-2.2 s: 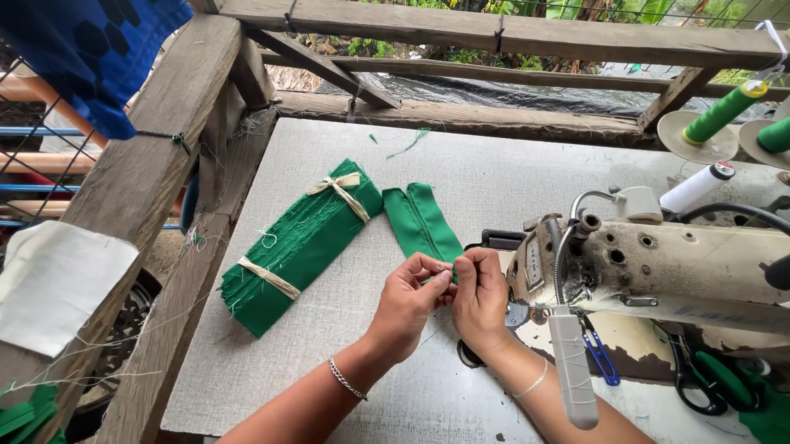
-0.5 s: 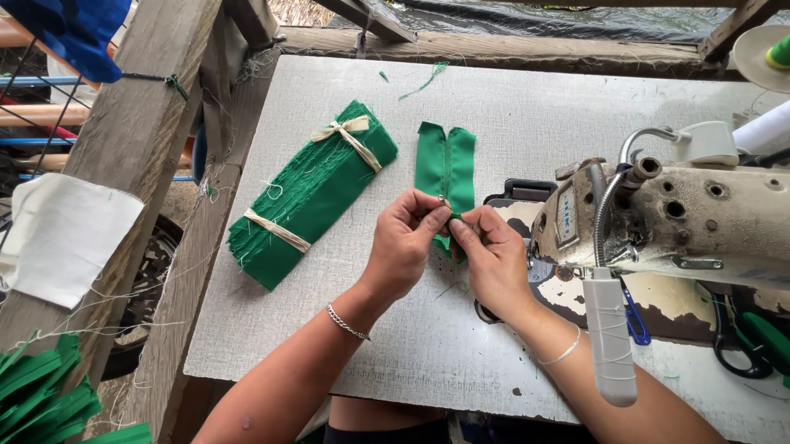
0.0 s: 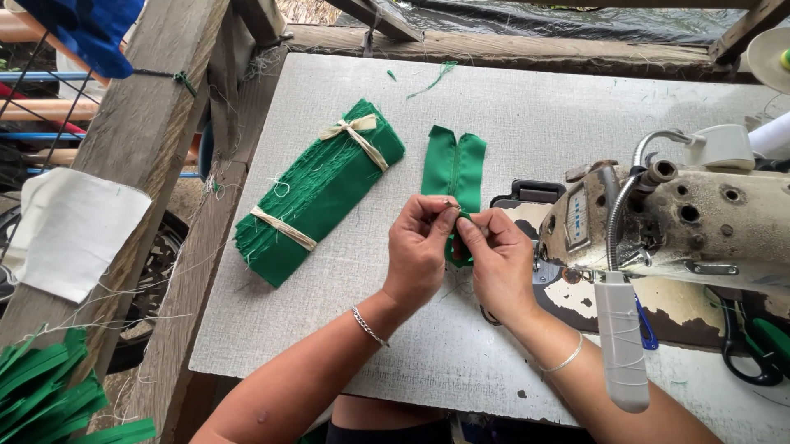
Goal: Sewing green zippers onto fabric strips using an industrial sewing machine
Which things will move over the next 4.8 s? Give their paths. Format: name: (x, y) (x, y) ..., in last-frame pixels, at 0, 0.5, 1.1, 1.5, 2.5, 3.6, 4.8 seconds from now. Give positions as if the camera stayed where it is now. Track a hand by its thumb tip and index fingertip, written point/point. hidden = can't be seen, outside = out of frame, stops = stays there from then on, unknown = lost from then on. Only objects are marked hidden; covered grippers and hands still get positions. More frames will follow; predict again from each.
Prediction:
green zipper fabric strip: (453, 187) (454, 190) (454, 185) (453, 184) (455, 182) (455, 186) (455, 214)
left hand: (451, 211)/(449, 213) (455, 217)/(453, 221) (450, 212)/(446, 207) (454, 213)/(450, 208) (460, 217)/(459, 211) (460, 220)/(463, 216) (470, 251)/(474, 244)
right hand: (467, 220)/(465, 228) (477, 216)/(466, 229) (467, 218)/(462, 220) (470, 223)/(465, 226) (475, 221)/(471, 221) (477, 221)/(471, 220) (483, 247)/(475, 251)

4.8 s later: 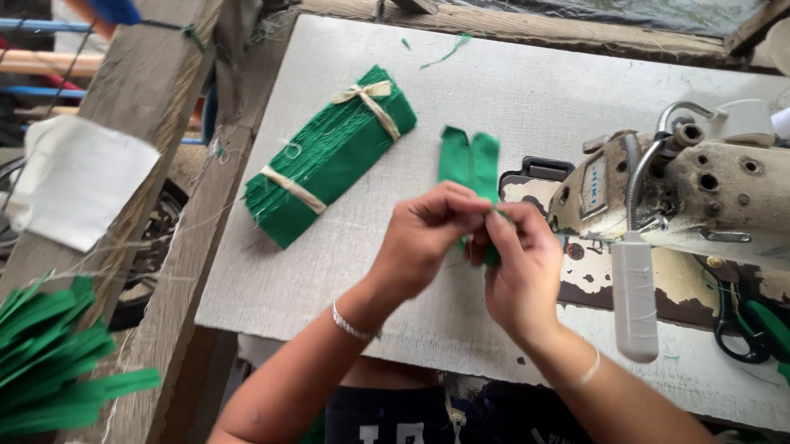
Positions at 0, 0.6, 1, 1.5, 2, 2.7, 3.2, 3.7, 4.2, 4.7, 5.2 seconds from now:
green zipper fabric strip: (470, 180) (456, 287) (461, 277) (479, 289) (487, 284) (495, 277) stops
left hand: (483, 217)/(489, 210) (453, 358)/(457, 355) (444, 345)/(457, 336) (483, 369)/(481, 357) (491, 345)/(499, 346) (486, 334)/(488, 337) (488, 343)/(488, 343) (482, 341)/(484, 341) (482, 345)/(486, 347) (486, 352)/(493, 355) (479, 347)/(483, 346)
right hand: (495, 216)/(487, 220) (484, 357)/(484, 351) (471, 348)/(468, 353) (498, 351)/(497, 353) (503, 356)/(497, 344) (501, 347)/(500, 344) (503, 351)/(504, 351) (499, 349)/(497, 351) stops

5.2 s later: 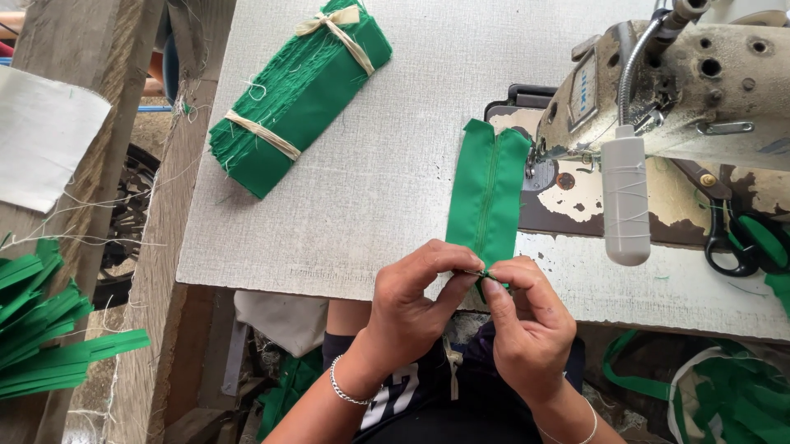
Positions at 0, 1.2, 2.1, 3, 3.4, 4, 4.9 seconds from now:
green zipper fabric strip: (486, 202) (479, 195) (481, 194) (470, 190) (473, 190) (473, 184) (475, 182)
left hand: (472, 271)/(477, 268) (462, 269)/(463, 256) (473, 267)/(476, 270) (476, 267)/(478, 274) (477, 265)/(480, 273) (472, 259)/(473, 248) (458, 250)/(455, 243)
right hand: (493, 282)/(489, 279) (478, 275)/(474, 272) (491, 268)/(493, 258) (492, 265)/(483, 259) (496, 265)/(484, 264) (491, 262)/(487, 248) (477, 255)/(473, 261)

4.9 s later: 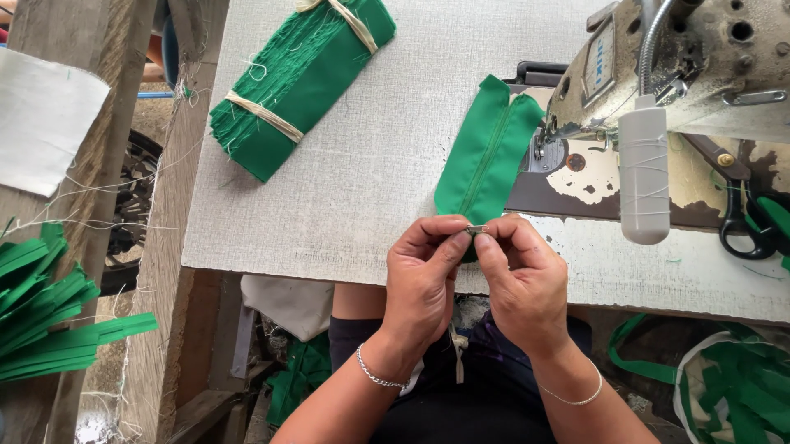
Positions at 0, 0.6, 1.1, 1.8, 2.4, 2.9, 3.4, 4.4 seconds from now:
green zipper fabric strip: (483, 163) (484, 163) (488, 178) (486, 171) (485, 171) (485, 184) stops
left hand: (464, 233)/(462, 226) (472, 243)/(472, 235) (466, 246)/(465, 240) (466, 252)/(469, 246) (458, 255)/(461, 251) (484, 274)/(482, 246) (480, 261)/(485, 251) (485, 263)/(483, 267)
right hand: (485, 238)/(480, 244) (481, 237)/(483, 249) (487, 245)/(476, 251) (484, 250)/(480, 259) (478, 259)/(478, 266) (495, 251)/(490, 258) (498, 258)/(493, 261) (501, 268)/(498, 268)

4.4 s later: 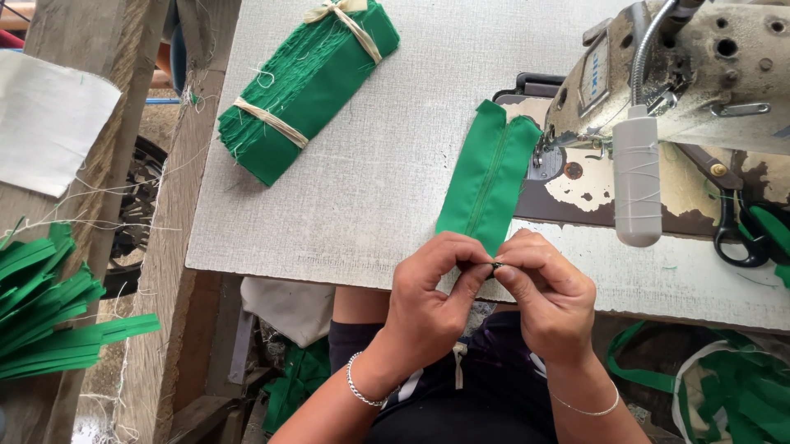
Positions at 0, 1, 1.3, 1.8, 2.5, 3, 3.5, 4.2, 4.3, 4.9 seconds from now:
green zipper fabric strip: (486, 185) (494, 175) (505, 169) (507, 173) (494, 178) (501, 173) (502, 174) (513, 136) (511, 131) (514, 124)
left hand: (486, 264)/(484, 267) (495, 252)/(504, 260) (534, 240)/(542, 242) (510, 238)/(521, 224) (447, 251)/(447, 241) (476, 263)/(466, 246) (484, 281)/(474, 246) (592, 181)/(568, 170) (600, 172)/(581, 173) (604, 163)/(588, 172)
right hand: (501, 270)/(499, 270) (500, 262)/(496, 273) (541, 238)/(535, 258) (512, 226)/(520, 242) (463, 266)/(454, 263) (485, 259)/(474, 267) (488, 268)/(490, 281) (586, 180)/(579, 186) (590, 171)/(582, 181) (588, 169)/(584, 175)

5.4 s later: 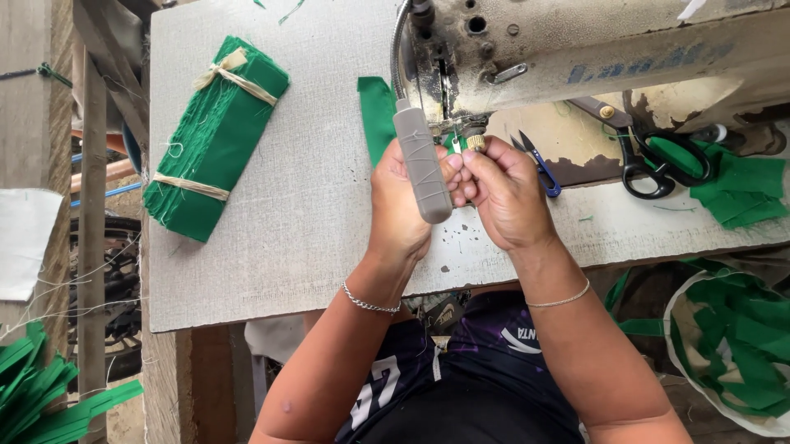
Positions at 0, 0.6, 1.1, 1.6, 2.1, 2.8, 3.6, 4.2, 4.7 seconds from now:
green zipper fabric strip: (381, 131) (382, 128) (382, 127) (382, 124) (380, 123) (383, 130) (380, 139) (376, 137) (393, 148)
left hand: (461, 152)/(445, 157) (455, 156)/(433, 155) (457, 158)/(426, 163) (463, 156)/(434, 160) (455, 152)/(426, 160) (458, 154)/(430, 161) (458, 157)/(430, 169) (446, 163)/(407, 177) (440, 242)/(407, 261)
right hand: (466, 154)/(464, 162) (470, 159)/(464, 173) (466, 157)/(463, 169) (464, 152)/(462, 165) (470, 150)/(463, 171) (467, 156)/(470, 159) (468, 153)/(469, 164) (465, 164)/(459, 170) (454, 248)/(452, 259)

